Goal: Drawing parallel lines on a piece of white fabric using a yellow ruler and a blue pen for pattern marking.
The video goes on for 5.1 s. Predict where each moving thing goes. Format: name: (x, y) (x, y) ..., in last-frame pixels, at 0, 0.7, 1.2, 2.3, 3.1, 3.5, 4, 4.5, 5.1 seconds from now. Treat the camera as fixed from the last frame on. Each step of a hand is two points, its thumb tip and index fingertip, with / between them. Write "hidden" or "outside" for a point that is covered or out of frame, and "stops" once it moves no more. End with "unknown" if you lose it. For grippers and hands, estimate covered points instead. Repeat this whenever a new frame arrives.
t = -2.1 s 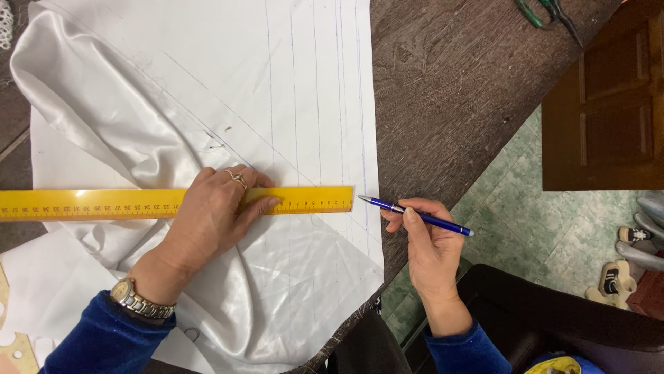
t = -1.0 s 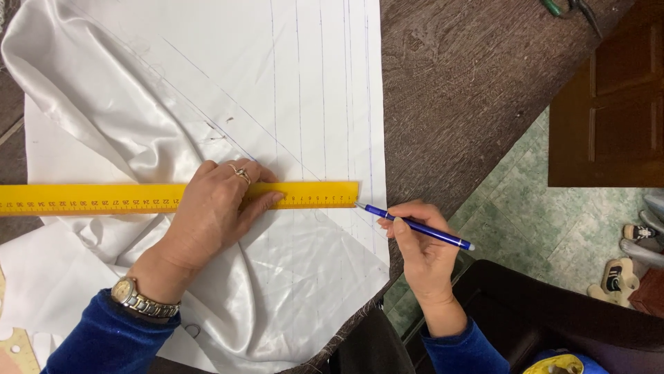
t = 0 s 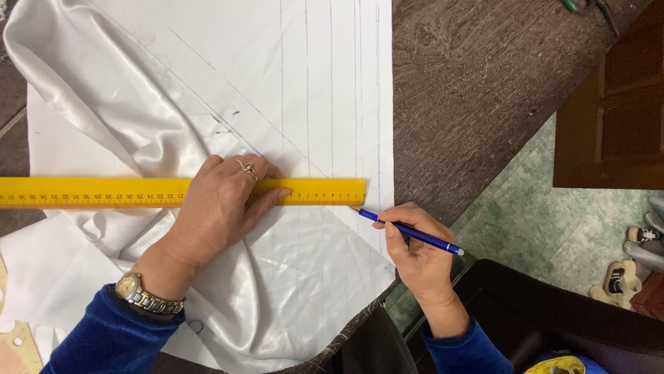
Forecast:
yellow ruler: (164, 192) (165, 192) (163, 192) (162, 192) (157, 193) (133, 197) (251, 248) (341, 211) (330, 132)
blue pen: (407, 231) (408, 230) (398, 229) (389, 229) (415, 216) (449, 137) outside outside outside
left hand: (282, 192)/(276, 181) (281, 192)/(276, 181) (282, 192)/(277, 181) (284, 193)/(276, 182) (282, 192)/(274, 181) (311, 163)/(303, 148) (259, 225)/(246, 230) outside/(219, 355) (264, 366)/outside
right hand: (391, 222)/(382, 215) (388, 221)/(382, 216) (377, 220)/(373, 215) (373, 220)/(363, 214) (401, 210)/(391, 202) (430, 144)/(431, 114) outside outside outside

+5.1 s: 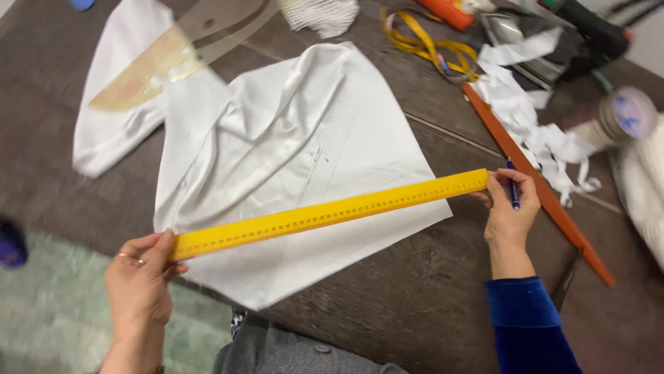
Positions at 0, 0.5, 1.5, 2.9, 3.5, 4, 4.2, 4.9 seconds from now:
yellow ruler: (332, 213) (341, 219) (331, 224) (334, 226) (334, 226) (335, 226) (338, 225) (341, 223)
blue pen: (514, 184) (500, 167) (487, 171) (487, 173) stops
left hand: (166, 232)/(159, 240) (186, 285)/(182, 270) (200, 279)/(195, 280) (206, 282)/(201, 282) (206, 282)/(200, 283) (207, 282)/(201, 280) (208, 281)/(203, 280) (212, 282)/(207, 280)
right hand: (491, 177)/(499, 177) (482, 165)/(486, 162) (473, 167)/(472, 165) (474, 172)/(471, 170) stops

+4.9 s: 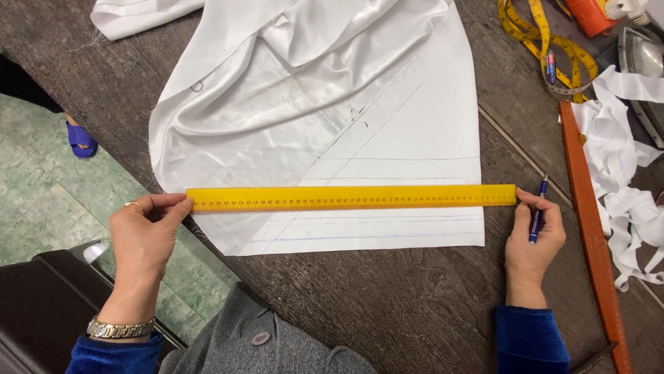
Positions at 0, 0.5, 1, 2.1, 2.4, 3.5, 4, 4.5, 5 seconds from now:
left hand: (190, 200)/(185, 197) (192, 202)/(189, 199) (189, 200)/(185, 200) (189, 199)/(185, 197) (190, 199)/(185, 198) (273, 201)/(297, 200) (267, 195)/(321, 202) (276, 200)/(298, 204) (274, 200)/(311, 199)
right hand: (526, 206)/(522, 199) (527, 206)/(523, 199) (526, 206)/(521, 200) (525, 206)/(520, 199) (525, 205)/(520, 199) (524, 205)/(519, 200) (525, 205)/(519, 200) (523, 205)/(522, 201) (534, 201)/(533, 187)

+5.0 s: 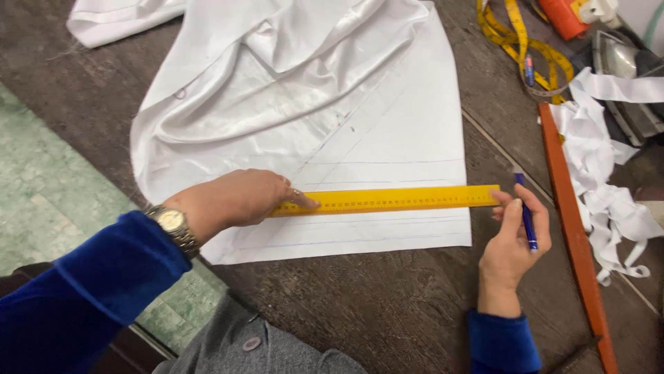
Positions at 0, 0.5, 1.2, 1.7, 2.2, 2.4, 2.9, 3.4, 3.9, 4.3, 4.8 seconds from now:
blue pen: (525, 208) (318, 243) (296, 245) (294, 244) (311, 243) (324, 241) (348, 243) (340, 244) (370, 242) (402, 241) (391, 243)
left hand: (263, 207)/(300, 205) (262, 212)/(304, 207) (260, 216)/(306, 206) (259, 217)/(306, 206) (261, 216)/(307, 206) (262, 215)/(306, 206) (289, 205)/(308, 208) (300, 212)/(319, 208) (304, 212)/(322, 207) (341, 207)/(336, 208) (358, 206)/(379, 207)
right hand: (517, 201)/(516, 188) (304, 245)/(299, 236) (282, 245)/(275, 237) (282, 243)/(274, 237) (299, 243)/(292, 235) (314, 242)/(306, 233) (337, 241)/(329, 233) (329, 241)/(321, 232) (358, 239)/(351, 231) (392, 240)/(388, 231) (380, 244)/(375, 234)

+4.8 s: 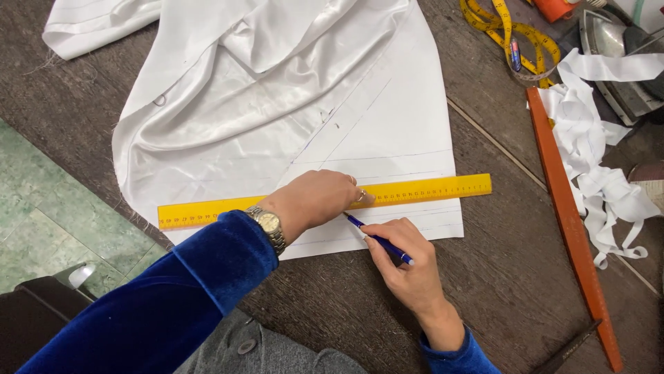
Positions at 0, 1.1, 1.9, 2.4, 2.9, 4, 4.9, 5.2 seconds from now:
blue pen: (379, 238) (420, 231) (416, 236) (425, 232) (462, 228) (457, 229) (476, 228) (473, 227)
left hand: (347, 202)/(369, 202) (344, 206)/(354, 204) (372, 199)/(397, 199) (376, 198)/(405, 195) (381, 199)/(394, 200) (398, 198)/(403, 198) (405, 202)/(416, 198) (410, 202)/(419, 196)
right hand: (368, 240)/(362, 230) (411, 228)/(406, 221) (402, 235)/(399, 227) (412, 231)/(409, 223) (452, 222)/(449, 215) (449, 222)/(446, 216) (465, 222)/(463, 216) (464, 221)/(461, 216)

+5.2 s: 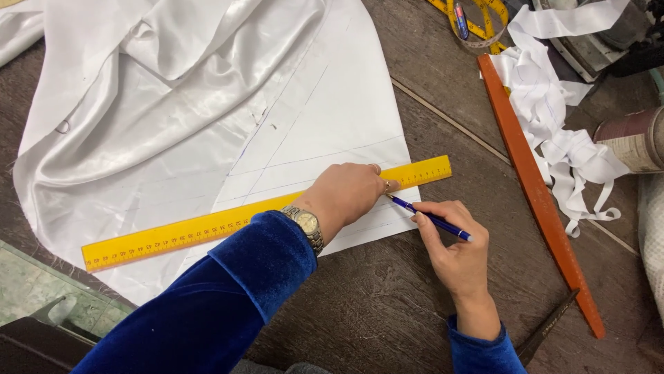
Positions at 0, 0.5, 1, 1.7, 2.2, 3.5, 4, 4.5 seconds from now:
yellow ruler: (272, 208) (271, 208) (272, 207) (272, 207) (272, 207) (284, 200) (284, 196) (274, 209)
blue pen: (430, 216) (456, 208) (452, 209) (458, 209) (478, 198) (459, 173) stops
left hand: (366, 195)/(376, 187) (366, 198)/(378, 187) (362, 200)/(377, 188) (362, 200)/(376, 186) (365, 200)/(378, 188) (73, 295)/(77, 266) (117, 290)/(119, 269) (153, 253)/(164, 242)
right hand: (419, 210)/(416, 205) (444, 201)/(441, 195) (440, 202)/(437, 195) (447, 200)/(445, 194) (468, 194)/(459, 182) (450, 182)/(437, 173) (446, 179)/(432, 176) (447, 181)/(432, 178)

